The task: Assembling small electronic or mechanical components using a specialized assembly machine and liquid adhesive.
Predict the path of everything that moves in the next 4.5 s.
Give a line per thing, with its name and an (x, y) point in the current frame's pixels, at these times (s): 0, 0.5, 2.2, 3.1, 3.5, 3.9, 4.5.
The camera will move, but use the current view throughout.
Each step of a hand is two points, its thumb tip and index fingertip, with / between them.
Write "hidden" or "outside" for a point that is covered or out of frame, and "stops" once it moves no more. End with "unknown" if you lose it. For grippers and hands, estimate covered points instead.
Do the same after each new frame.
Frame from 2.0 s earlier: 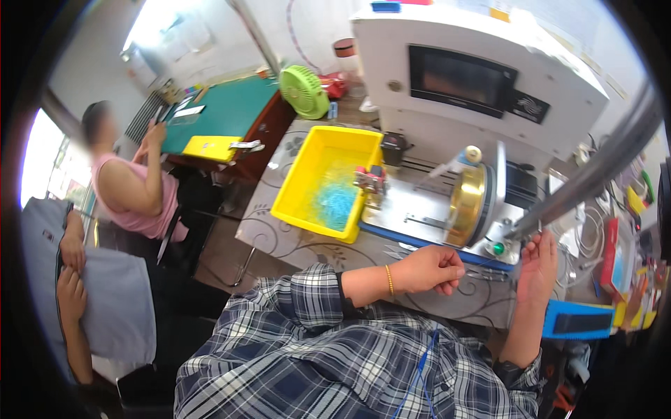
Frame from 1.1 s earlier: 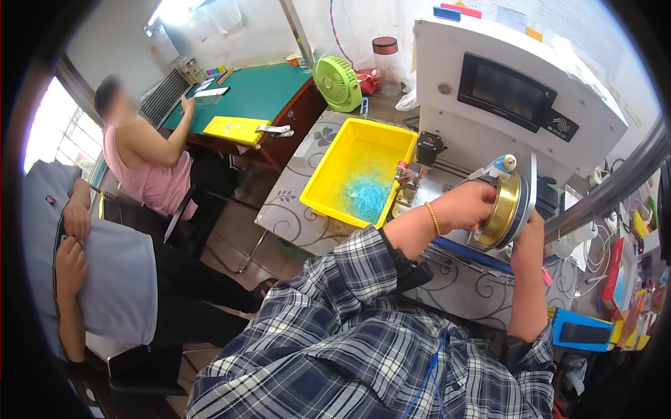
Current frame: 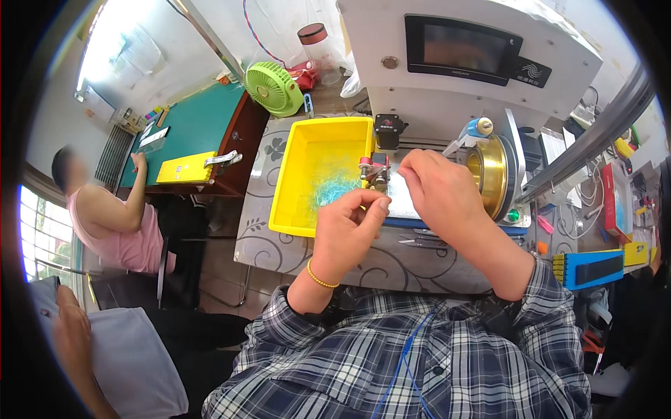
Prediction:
left hand: (383, 203)/(383, 203) (373, 213)/(369, 204) (115, 243)/(114, 235) (172, 252)/(160, 243) (182, 305)/(179, 287) (449, 263)/(452, 248) (424, 173)/(445, 170)
right hand: (406, 171)/(413, 170) (403, 168)/(408, 167) (409, 180)/(414, 177) (410, 185)/(415, 183) (402, 173)/(408, 171) (405, 173)/(413, 171) (461, 113)/(482, 117)

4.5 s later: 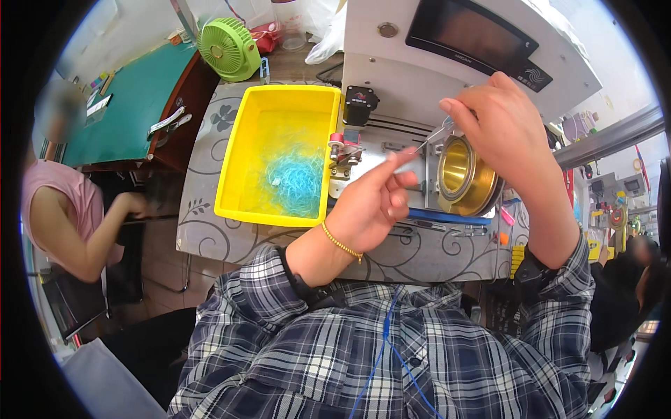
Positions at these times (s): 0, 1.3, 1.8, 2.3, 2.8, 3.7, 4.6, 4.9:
left hand: (395, 158)/(416, 156) (415, 181)/(414, 182) (405, 158)/(409, 157) (382, 150)/(397, 152) (341, 163)/(350, 170) (340, 163)/(337, 171) (339, 167)/(339, 172) (340, 168)/(339, 173)
right hand: (452, 102)/(470, 109) (472, 127)/(480, 114) (444, 159)/(450, 140) (406, 155)/(408, 142) (409, 247)/(411, 234) (425, 257)/(423, 252) (422, 261)/(421, 255) (422, 262)/(422, 256)

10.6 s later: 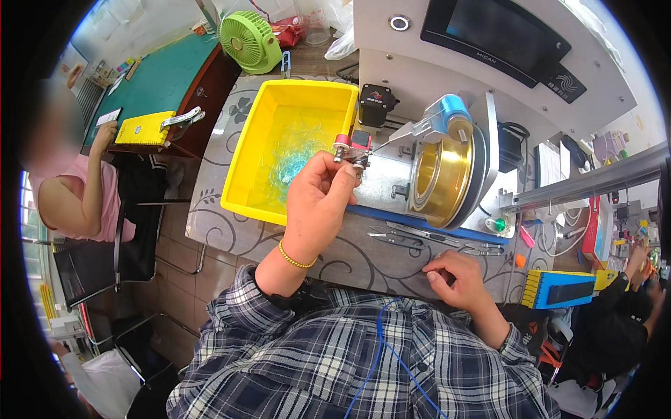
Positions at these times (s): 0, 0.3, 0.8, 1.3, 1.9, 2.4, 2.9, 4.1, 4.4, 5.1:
translucent glue bottle with needle tip: hidden (556, 208) (556, 208) (591, 240) (494, 139) (488, 136) (514, 136) hidden hidden hidden
small metal thread snips: (412, 230) (412, 230) (412, 230) (412, 230) (412, 230) (412, 230) (412, 230) (414, 232) (436, 246) (425, 171)
left hand: (352, 168)/(350, 175) (345, 164)/(344, 173) (345, 160)/(349, 164) (360, 182)/(357, 178) (374, 197)/(373, 189) (378, 199)/(379, 188) (373, 183)/(370, 177) (379, 155)/(369, 147) (424, 160)/(418, 154) (422, 129)/(416, 132)
right hand: (431, 275)/(431, 272) (452, 270)/(452, 265) (565, 199)/(575, 190) (597, 247)/(607, 222) (475, 156)/(498, 117) (475, 152)/(495, 116) (500, 152)/(514, 121) (416, 252)/(420, 237) (435, 265)/(441, 253) (431, 189)/(441, 180)

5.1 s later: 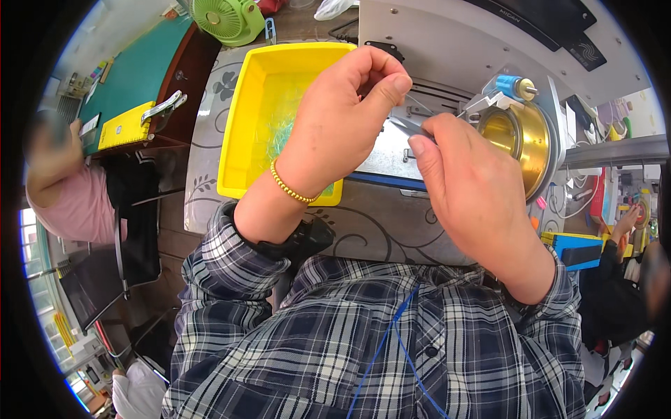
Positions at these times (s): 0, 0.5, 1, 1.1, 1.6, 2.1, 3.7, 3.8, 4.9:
small metal thread snips: (413, 127) (417, 122) (397, 185) (397, 178) hidden hidden hidden hidden hidden
left hand: (405, 81)/(400, 84) (414, 85)/(408, 86) (286, 68)/(279, 63) (268, 91)/(264, 88) (311, 118)/(303, 91) (356, 134)/(353, 95) (540, 183)/(533, 186) (540, 184)/(533, 187) (533, 257)/(558, 239)
right hand: (421, 147)/(433, 136) (428, 137)/(441, 137) (395, 199)/(412, 185) (394, 195)/(408, 178) (413, 117)/(422, 110) (431, 123)/(440, 117) (607, 146)/(595, 133) (608, 146)/(596, 133) (577, 284)/(576, 285)

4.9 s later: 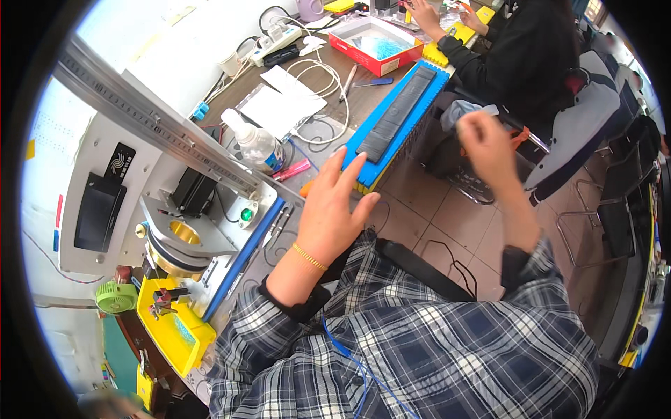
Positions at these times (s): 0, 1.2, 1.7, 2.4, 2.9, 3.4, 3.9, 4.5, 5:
left hand: (370, 196)/(361, 155) (378, 185)/(376, 152) (371, 186)/(366, 149) (300, 227)/(318, 168) (232, 152)/(247, 143) (236, 169)/(251, 161) (267, 207)/(278, 204) (201, 285)/(200, 275) (198, 241)/(207, 233)
right hand: (462, 126)/(464, 127) (421, 125)/(425, 125) (563, 206)/(564, 214) (352, 209)/(357, 206) (225, 117)/(229, 120) (197, 102)/(202, 102) (232, 128)/(240, 127) (239, 201)/(238, 202) (205, 224)/(202, 225)

